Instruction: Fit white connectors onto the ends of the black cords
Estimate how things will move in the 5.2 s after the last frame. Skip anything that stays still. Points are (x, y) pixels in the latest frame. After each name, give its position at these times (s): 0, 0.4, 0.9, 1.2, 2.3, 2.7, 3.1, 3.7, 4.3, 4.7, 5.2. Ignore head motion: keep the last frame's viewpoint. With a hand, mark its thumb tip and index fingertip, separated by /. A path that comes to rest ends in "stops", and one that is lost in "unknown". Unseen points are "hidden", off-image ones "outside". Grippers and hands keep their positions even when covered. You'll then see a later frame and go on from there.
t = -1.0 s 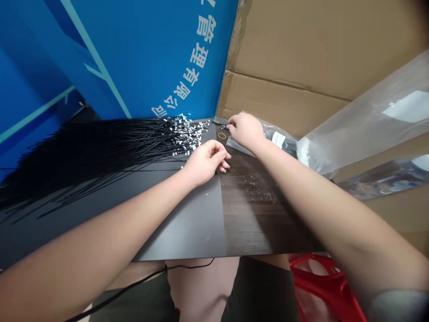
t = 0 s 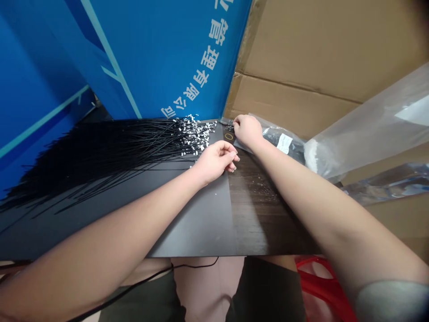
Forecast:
thin black cord: hidden hidden hidden hidden (279, 172) (246, 169) (247, 168) (246, 169) (245, 168) (243, 169) (237, 164)
small white connector: hidden hidden hidden hidden (228, 139) (234, 140) (240, 142) (240, 145) (241, 146) (238, 149) (233, 143)
left hand: (235, 153)/(234, 154) (236, 155)/(235, 155) (235, 154)/(235, 155) (236, 155)/(235, 155) (229, 138)/(226, 142) (240, 140)/(233, 145) (247, 144)/(236, 145) (247, 145)/(238, 149) (246, 146)/(237, 149) (241, 150)/(236, 153) (234, 143)/(230, 146)

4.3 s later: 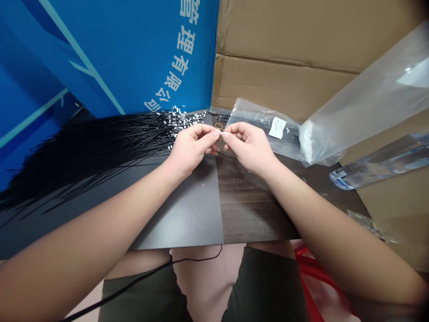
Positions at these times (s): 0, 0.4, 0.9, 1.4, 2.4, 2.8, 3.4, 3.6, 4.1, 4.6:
thin black cord: (229, 157) (228, 157) (220, 153) (231, 162) (213, 152) stops
left hand: (225, 132)/(219, 137) (223, 137)/(218, 142) (214, 130)/(211, 134) (214, 132)/(211, 136) (216, 137)/(215, 138) (215, 137)/(216, 138) (215, 136)/(216, 139) (216, 132)/(215, 142) (221, 134)/(216, 140) (217, 134)/(213, 140)
right hand: (220, 134)/(224, 138) (220, 135)/(223, 139) (215, 134)/(217, 139) (211, 138)/(213, 144) (212, 140)/(215, 148) (215, 140)/(216, 145) (214, 137)/(218, 147) (212, 136)/(218, 146) (216, 139)/(219, 148) (214, 142)/(214, 146)

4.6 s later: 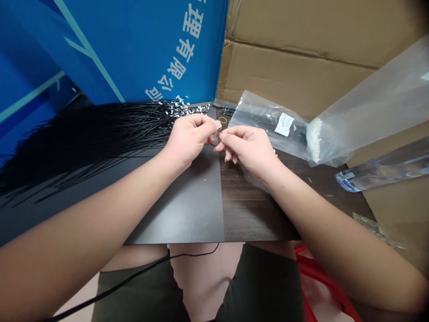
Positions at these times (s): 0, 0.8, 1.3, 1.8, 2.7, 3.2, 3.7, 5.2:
thin black cord: (214, 146) (218, 148) (238, 154) (236, 154) (231, 158) (228, 165) (228, 165) (231, 159)
small white connector: (220, 126) (223, 128) (222, 127) (228, 123) stops
left hand: (222, 126)/(217, 133) (224, 129)/(219, 137) (227, 126)/(216, 137) (228, 131)/(225, 137) (227, 133)/(223, 137) (224, 133)/(220, 140) (224, 133)/(222, 140) (229, 136)/(222, 143)
right hand: (219, 134)/(218, 139) (221, 133)/(223, 140) (225, 129)/(221, 126) (232, 125)/(227, 125) (230, 127)/(224, 127) (228, 129)/(223, 130) (228, 130)/(223, 132) (231, 127)/(225, 131)

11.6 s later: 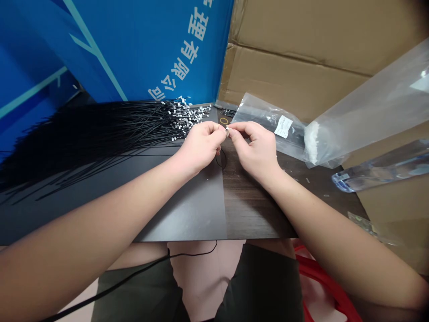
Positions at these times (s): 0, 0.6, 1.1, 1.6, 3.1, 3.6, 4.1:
thin black cord: (224, 165) (224, 165) (224, 165) (226, 165) (224, 165) (232, 122) (136, 5)
small white connector: (227, 128) (227, 129) (227, 127) (230, 125) (227, 128) (239, 118) (176, 33)
left hand: (226, 134)/(222, 142) (227, 135)/(222, 142) (226, 132)/(223, 142) (230, 134)/(227, 140) (225, 135)/(223, 142) (238, 135)/(232, 144) (148, 24)/(131, 15)
right hand: (231, 131)/(226, 133) (231, 132)/(226, 134) (232, 131)/(226, 133) (234, 128)/(230, 130) (231, 131)/(226, 133) (242, 121)/(238, 122) (299, 92)/(287, 99)

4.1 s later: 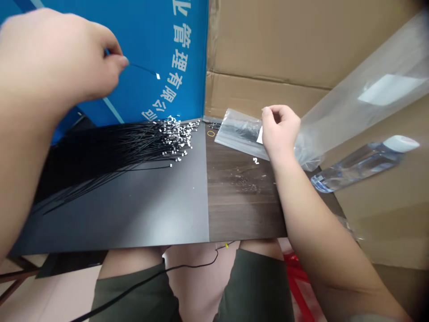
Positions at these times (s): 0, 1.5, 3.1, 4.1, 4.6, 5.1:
thin black cord: hidden hidden (333, 151) (270, 164) (262, 172) (246, 184)
small white connector: hidden hidden hidden hidden (248, 150) (213, 143)
left hand: (136, 73)/(122, 70) (225, 167)/(225, 171) (220, 163)/(220, 165) (261, 161)/(257, 161) (249, 143)/(249, 145) (217, 142)/(208, 137)
right hand: (266, 109)/(259, 114) (217, 124)/(217, 126) (331, 46)/(316, 55) (281, 96)/(278, 107) (263, 104)/(266, 113) (215, 134)/(224, 140)

